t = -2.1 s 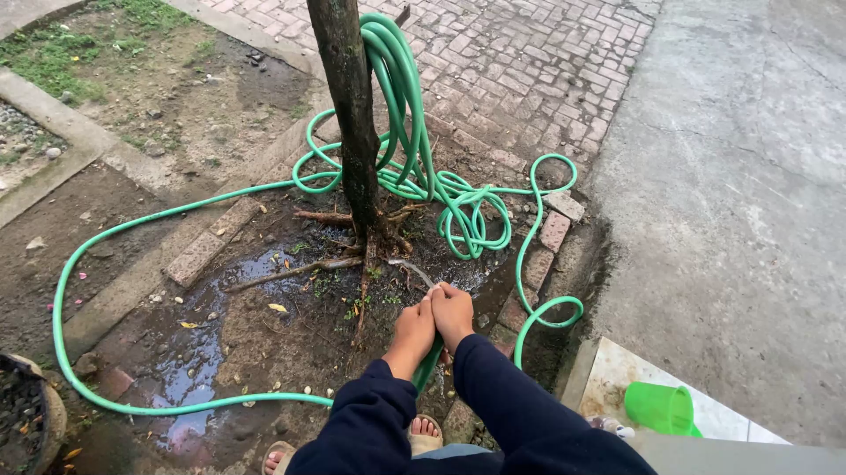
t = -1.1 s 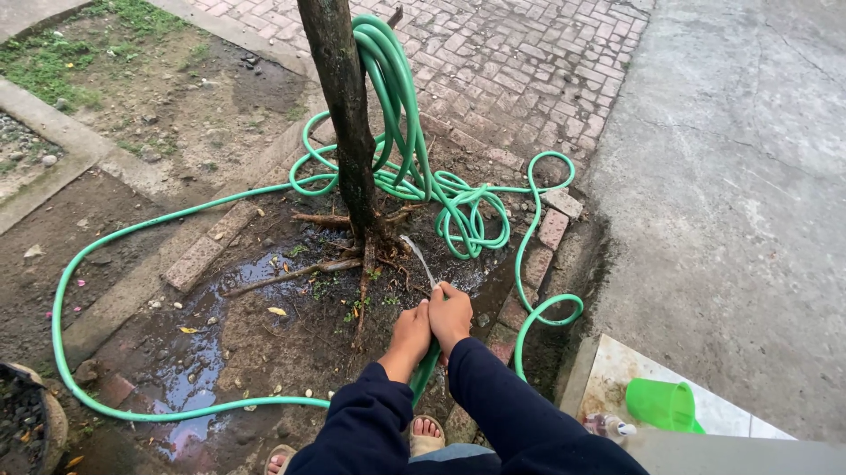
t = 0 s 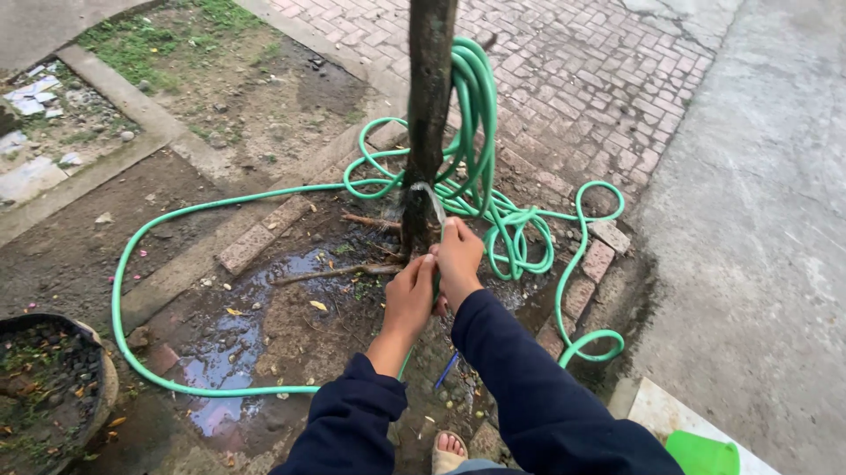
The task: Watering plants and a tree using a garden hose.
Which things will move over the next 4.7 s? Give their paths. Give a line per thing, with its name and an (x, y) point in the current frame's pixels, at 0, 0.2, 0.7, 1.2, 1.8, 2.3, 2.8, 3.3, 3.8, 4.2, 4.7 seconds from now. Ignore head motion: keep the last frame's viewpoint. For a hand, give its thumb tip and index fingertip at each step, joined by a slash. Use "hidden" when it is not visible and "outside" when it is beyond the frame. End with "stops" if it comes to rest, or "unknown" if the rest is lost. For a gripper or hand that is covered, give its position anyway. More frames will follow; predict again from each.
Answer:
green garden hose: (486, 205) (486, 204) (492, 179) (451, 139) (423, 145) (407, 127) (388, 116) (410, 65) (459, 62) (501, 3) outside
left hand: (428, 259)/(434, 259) (431, 247)/(440, 239) (419, 198)/(422, 180) (409, 169)/(418, 156) (431, 88)/(434, 70) (423, 58)/(429, 53) (418, 44)/(430, 39) (436, 0)/outside (492, 1)/(505, 0) outside outside
right hand: (449, 221)/(441, 217) (445, 195)/(433, 196) (452, 172)/(443, 172) (443, 153)/(440, 155) (456, 61)/(453, 66) (457, 49)/(455, 52) (463, 62)/(462, 67) (488, 15)/(482, 21) (535, 23)/(534, 29) outside outside

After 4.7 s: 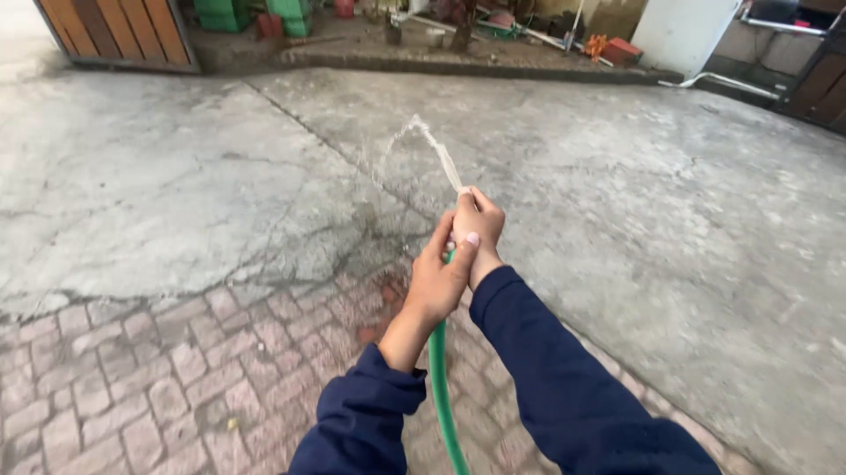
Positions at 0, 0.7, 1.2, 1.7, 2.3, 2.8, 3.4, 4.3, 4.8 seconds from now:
green garden hose: (438, 356) (411, 171) (424, 112) (441, 70) (455, 34) (473, 11) (468, 11) (502, 28) (508, 74)
left hand: (472, 234)/(456, 205) (427, 75)/(420, 72) (439, 47)/(441, 44) (447, 9)/(449, 10) outside outside outside outside (543, 28)/(549, 42)
right hand: (466, 189)/(457, 191) (436, 77)/(431, 83) (452, 47)/(448, 55) (461, 18)/(463, 21) outside outside outside outside/(558, 1) (561, 60)/(561, 63)

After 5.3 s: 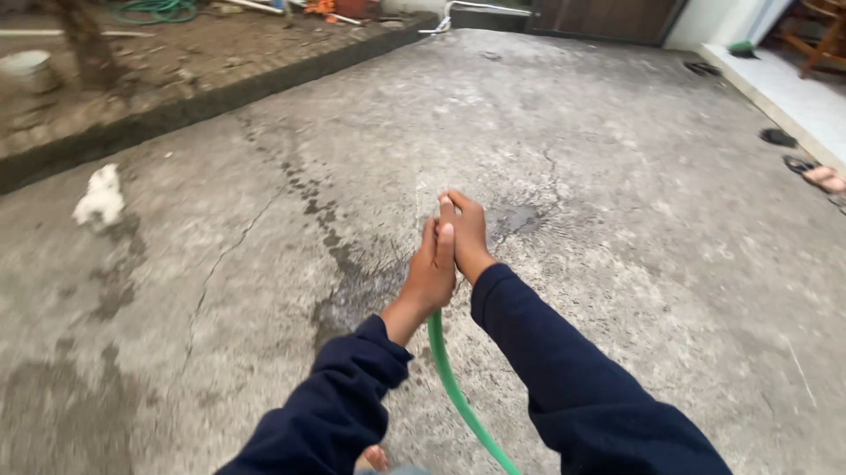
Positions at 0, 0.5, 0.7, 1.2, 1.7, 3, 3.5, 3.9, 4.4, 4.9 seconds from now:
green garden hose: (440, 356) outside outside outside outside outside outside outside outside outside
left hand: (447, 229)/(449, 228) (518, 328)/(498, 298) (595, 449)/(536, 386) outside outside outside outside outside outside outside
right hand: (443, 198)/(437, 204) (471, 256)/(462, 258) (498, 336)/(491, 346) (662, 440)/(655, 457) outside outside outside outside outside outside

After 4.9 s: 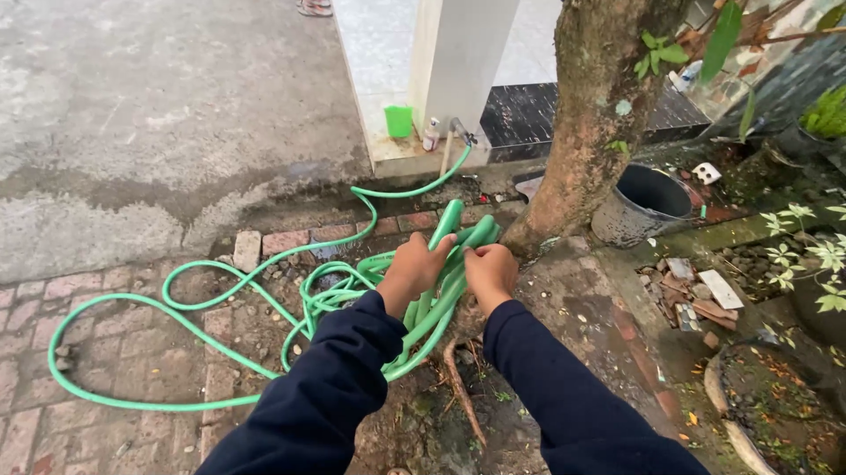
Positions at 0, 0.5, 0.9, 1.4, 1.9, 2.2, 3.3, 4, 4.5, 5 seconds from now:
green garden hose: (430, 310) (418, 328) (408, 331) (340, 338) (318, 336) (347, 342) (347, 366) (18, 447) outside outside
left hand: (453, 237)/(420, 250) (437, 274)/(425, 276) (438, 284)/(425, 294) (297, 249)/(291, 271) (276, 230)/(269, 262) (332, 246)/(323, 273) (350, 288)/(334, 316) outside outside outside
right hand: (465, 247)/(473, 257) (443, 267)/(443, 275) (444, 258)/(448, 271) (317, 231)/(325, 222) (302, 200)/(313, 215) (446, 245)/(452, 253) (394, 252)/(423, 240) outside outside outside

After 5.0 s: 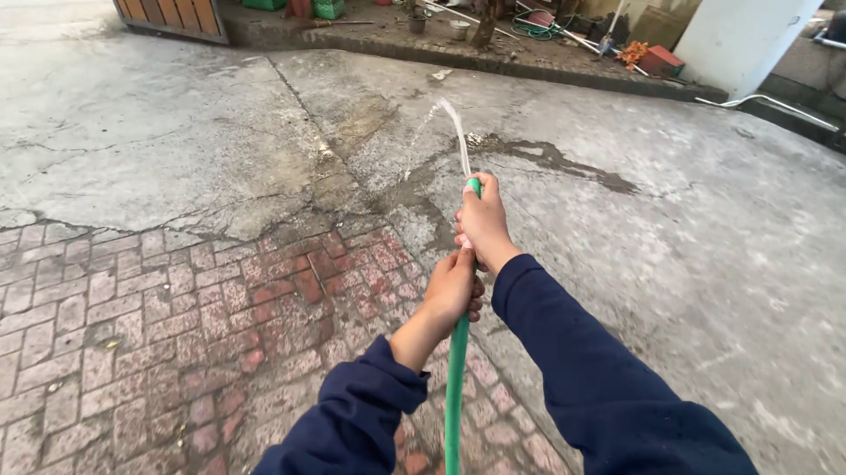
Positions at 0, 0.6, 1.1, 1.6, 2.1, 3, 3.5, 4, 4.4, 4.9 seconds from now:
green garden hose: (457, 356) (424, 178) (406, 117) (415, 90) (412, 63) (424, 48) (438, 52) (473, 56) (460, 75) (452, 86)
left hand: (464, 244)/(478, 267) (418, 94)/(435, 115) (412, 47)/(420, 63) (417, 37)/(424, 52) (419, 15)/(423, 28) (426, 11)/(429, 24) (441, 18)/(443, 29) (490, 28)/(489, 42) (483, 37)/(478, 54) (474, 40)/(468, 54)
right hand: (467, 188)/(468, 181) (430, 63)/(431, 58) (420, 22)/(421, 21) (424, 21)/(426, 21) (425, 1)/(426, 2) outside (444, 6)/(446, 6) (495, 14)/(499, 15) (487, 29)/(488, 29) (487, 125)/(494, 137)

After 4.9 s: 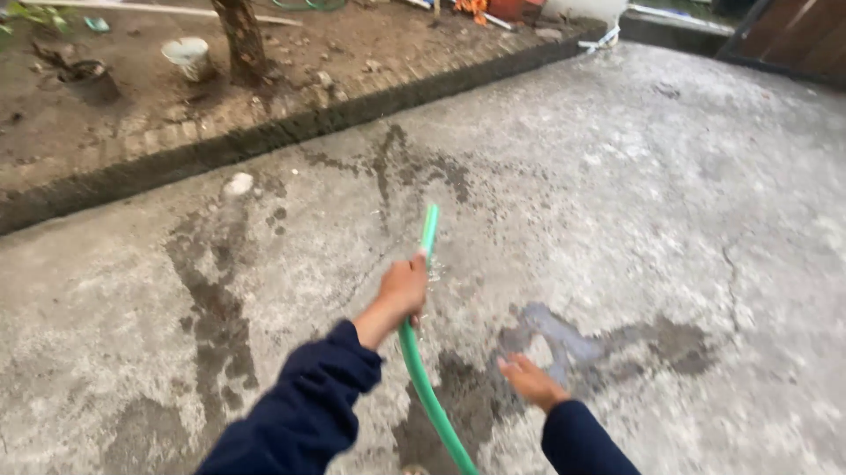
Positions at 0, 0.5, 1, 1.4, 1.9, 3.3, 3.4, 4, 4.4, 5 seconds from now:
green garden hose: (418, 372) (413, 361) (363, 443) (433, 344) outside outside outside outside outside hidden
left hand: (421, 249)/(423, 286) (379, 185)/(384, 225) (172, 253)/(222, 290) (204, 361)/(214, 365) (535, 388)/(530, 349) outside outside outside outside unknown
right hand: (502, 364)/(508, 357) (543, 445)/(528, 437) outside (490, 388)/(503, 400) (429, 341)/(443, 280) unknown

